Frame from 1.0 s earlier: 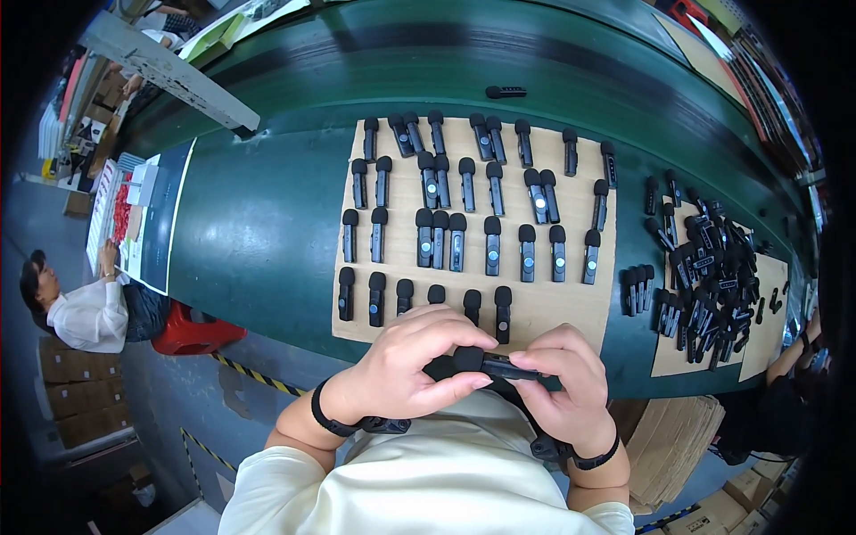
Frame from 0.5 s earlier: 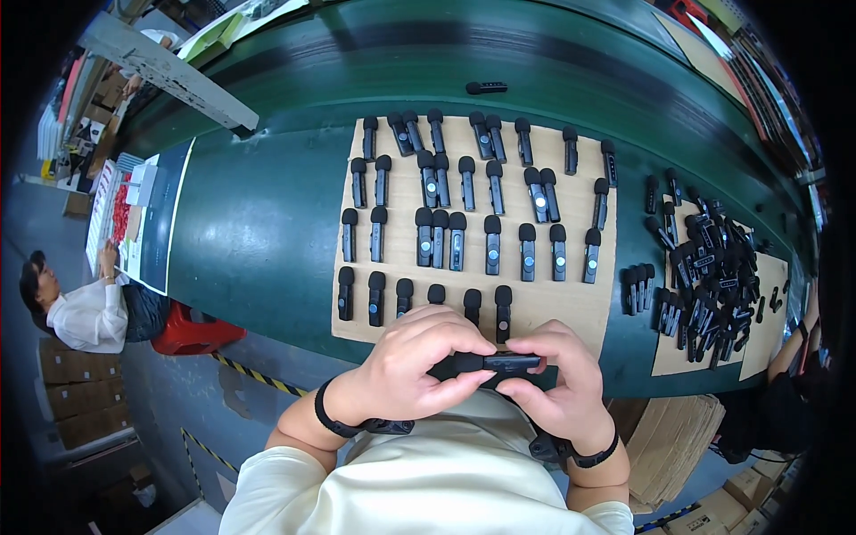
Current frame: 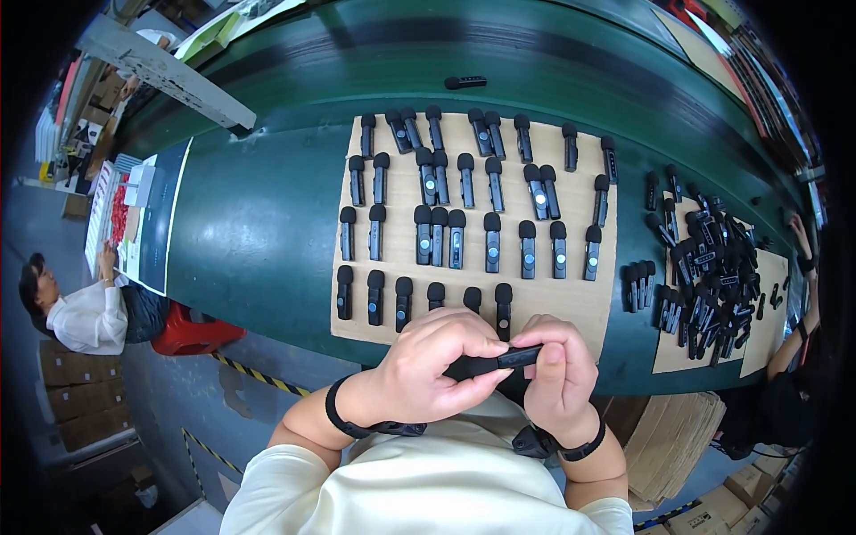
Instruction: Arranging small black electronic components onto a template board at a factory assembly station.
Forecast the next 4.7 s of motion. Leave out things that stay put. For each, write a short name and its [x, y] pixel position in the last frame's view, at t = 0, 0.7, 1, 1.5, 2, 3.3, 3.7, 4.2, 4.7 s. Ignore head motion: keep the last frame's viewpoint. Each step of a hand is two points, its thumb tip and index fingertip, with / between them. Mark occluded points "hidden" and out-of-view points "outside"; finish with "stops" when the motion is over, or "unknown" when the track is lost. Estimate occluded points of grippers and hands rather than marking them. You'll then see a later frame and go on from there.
black clip-on microphone: [498, 361] [500, 356] [498, 356] [549, 328] [538, 314] hidden [539, 314] stops
black clip-on microphone: [465, 83] [465, 83] [465, 83] [465, 83] [465, 83] [438, 344] [523, 376] [540, 369] [528, 358]
left hand: [503, 371]/[500, 348] [501, 372]/[506, 334] [498, 370]/[502, 340] [432, 335]/[427, 298] [277, 166]/[277, 162] [412, 349]/[418, 325] [478, 380]/[492, 357] [494, 377]/[508, 353] [490, 365]/[509, 350]
right hand: [527, 352]/[521, 340] [535, 358]/[520, 339] [526, 363]/[524, 333] [554, 351]/[572, 340] [542, 352]/[541, 348] [486, 363]/[501, 322] [504, 379]/[519, 356] [514, 383]/[534, 350] [526, 369]/[542, 346]

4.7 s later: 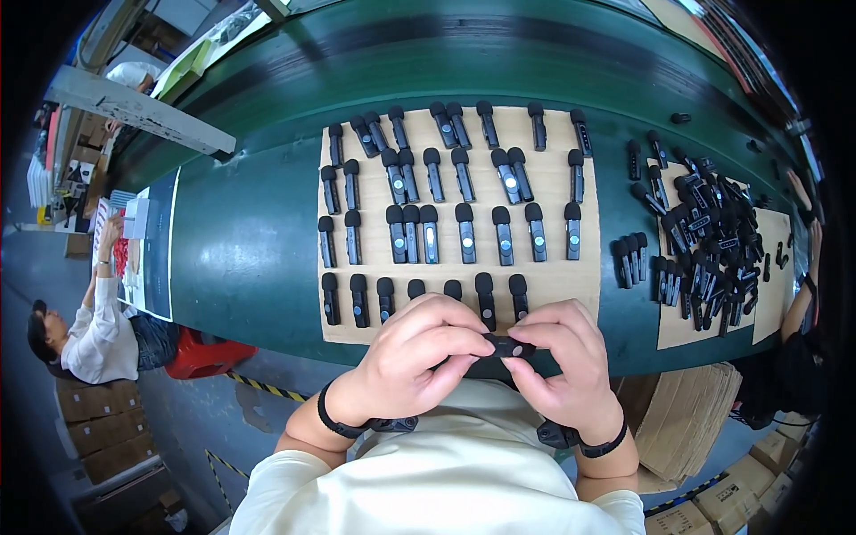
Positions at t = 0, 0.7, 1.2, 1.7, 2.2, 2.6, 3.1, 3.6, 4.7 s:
black clip-on microphone: [498, 346] [544, 295] stops
black clip-on microphone: [681, 118] [681, 118] [681, 118] [661, 94] [662, 250] [551, 352] [529, 347] [520, 336] hidden
left hand: [472, 357]/[486, 340] [440, 343]/[448, 317] [429, 332]/[436, 312] [421, 336]/[423, 321] [458, 345]/[465, 326] [507, 369]/[518, 321] [502, 359]/[506, 325] [495, 357]/[506, 327] [437, 327]/[443, 313]
right hand: [511, 358]/[522, 332] [547, 314]/[560, 298] [670, 146]/[675, 132] [641, 111]/[637, 100] [602, 261]/[613, 233] [530, 358]/[544, 334] [515, 363]/[526, 329] [522, 349]/[536, 325] [650, 365]/[660, 368]

